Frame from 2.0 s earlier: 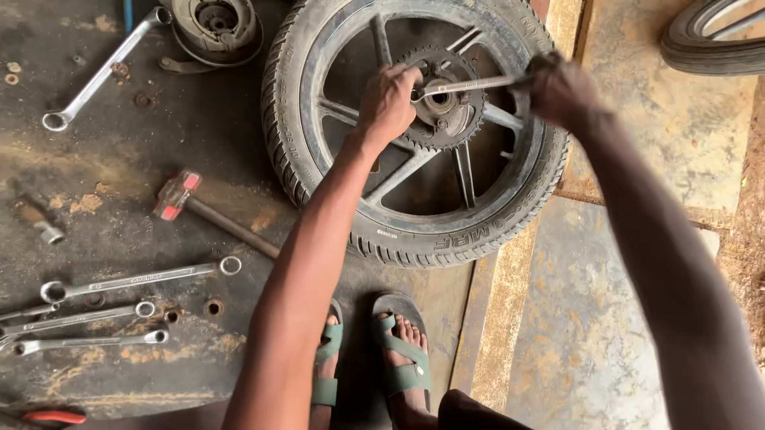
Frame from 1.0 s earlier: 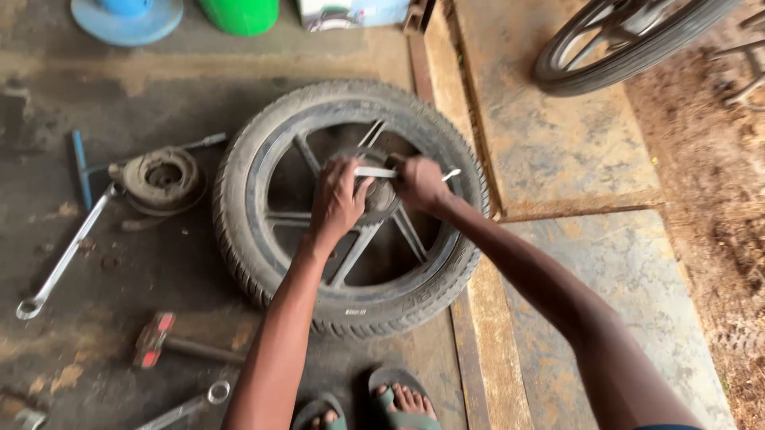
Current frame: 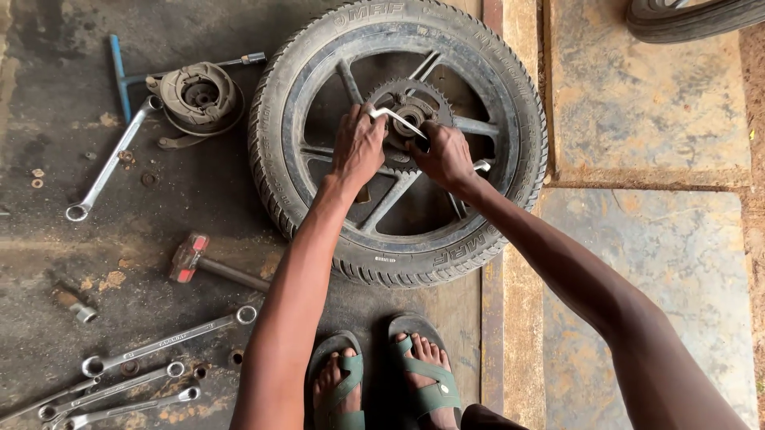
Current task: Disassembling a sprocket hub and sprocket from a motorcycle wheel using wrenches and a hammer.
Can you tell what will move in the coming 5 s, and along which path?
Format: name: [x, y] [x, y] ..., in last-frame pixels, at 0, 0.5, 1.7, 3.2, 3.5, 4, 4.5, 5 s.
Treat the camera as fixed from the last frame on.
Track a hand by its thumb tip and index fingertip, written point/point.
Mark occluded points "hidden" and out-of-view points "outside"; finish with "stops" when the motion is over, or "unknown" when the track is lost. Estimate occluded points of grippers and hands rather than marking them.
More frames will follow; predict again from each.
silver offset double-ended ring wrench: [430, 139] [429, 138] [426, 144] [420, 149] [422, 146] [441, 99] [448, 120] [442, 118]
left hand: [381, 131]/[382, 114] [386, 129]/[375, 122] [269, 250]/[243, 254] [273, 251]/[252, 253] [276, 253]/[250, 255] [276, 255]/[250, 256] [287, 261]/[251, 258] [277, 259]/[253, 259]
right hand: [409, 144]/[419, 135] [407, 146]/[420, 138] [399, 148]/[410, 137] [413, 152]/[399, 145] [401, 154]/[407, 137] [427, 96]/[423, 99] [436, 116]/[427, 108] [438, 122]/[428, 115]

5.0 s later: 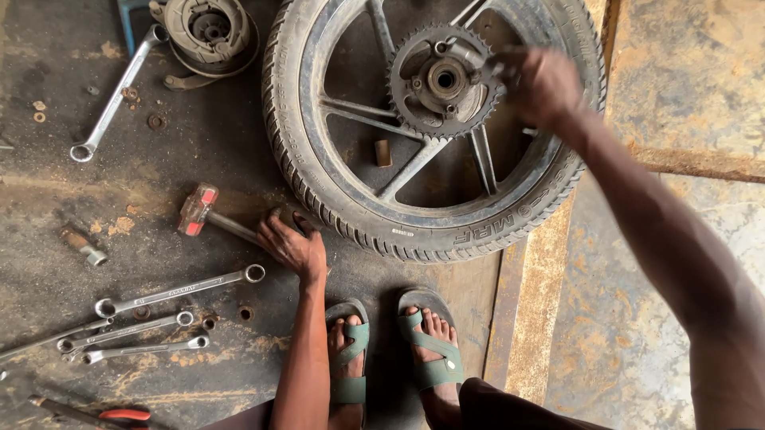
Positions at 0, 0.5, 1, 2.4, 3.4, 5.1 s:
silver offset double-ended ring wrench: [508, 72] [503, 45] [497, 15] [526, 92] [470, 54] [525, 109]
left hand: [300, 213]/[275, 211] [314, 231]/[274, 216] [309, 231]/[273, 218] [302, 238]/[270, 224] [304, 240]/[269, 228] [304, 248]/[268, 230]

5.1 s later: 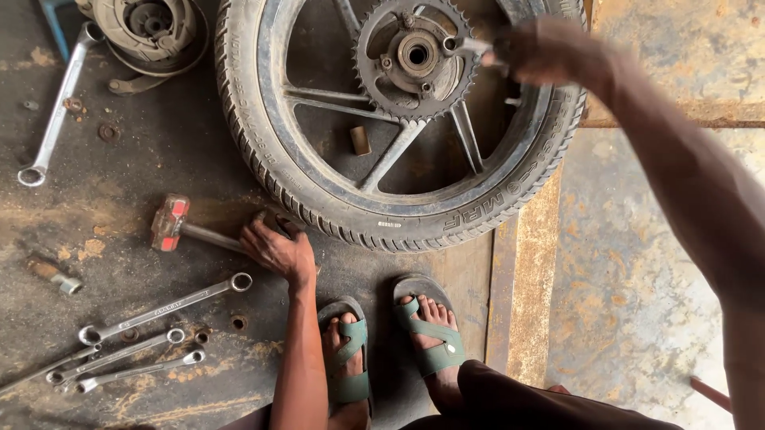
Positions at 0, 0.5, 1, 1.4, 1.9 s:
silver offset double-ended ring wrench: [516, 54] [521, 41] [455, 132] [440, 124] [520, 32]
left hand: [297, 230]/[257, 217] [292, 228]/[259, 219] [288, 227]/[257, 220] stops
right hand: [492, 64]/[481, 61] [518, 35]/[532, 40] [448, 91]/[450, 121] [436, 65]/[431, 104] [515, 21]/[525, 27]

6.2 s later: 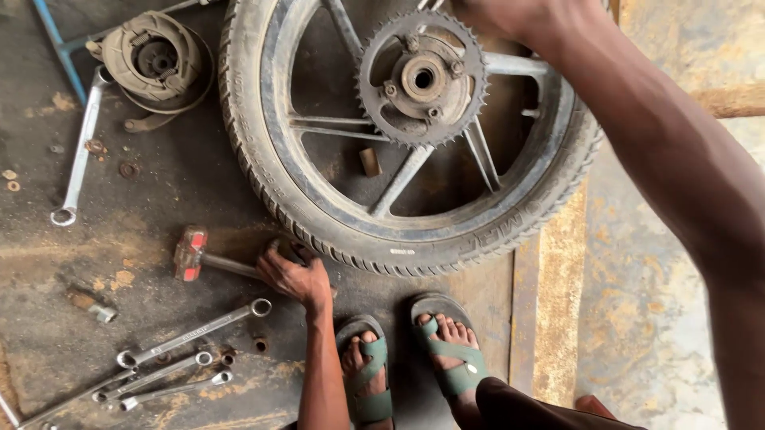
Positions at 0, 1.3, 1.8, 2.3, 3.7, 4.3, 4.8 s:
silver offset double-ended ring wrench: hidden [503, 117] [518, 34] [501, 36] [532, 147] [547, 172] [549, 174]

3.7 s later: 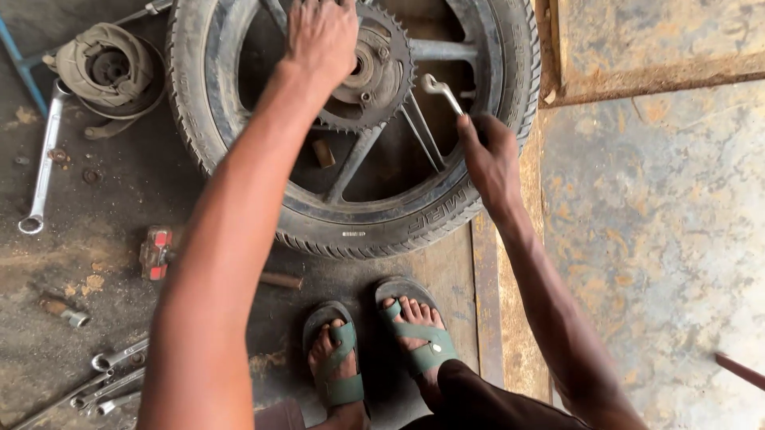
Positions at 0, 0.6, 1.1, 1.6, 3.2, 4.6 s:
silver offset double-ended ring wrench: [475, 134] [497, 157] [498, 159] [498, 164] stops
left hand: [357, 32]/outside [348, 27]/outside [339, 17]/[331, 37] [338, 37]/[341, 6] [389, 53]/[385, 34] [401, 50]/[369, 39]
right hand: [463, 119]/[463, 140] [486, 140]/[480, 158] [491, 140]/[487, 165] stops

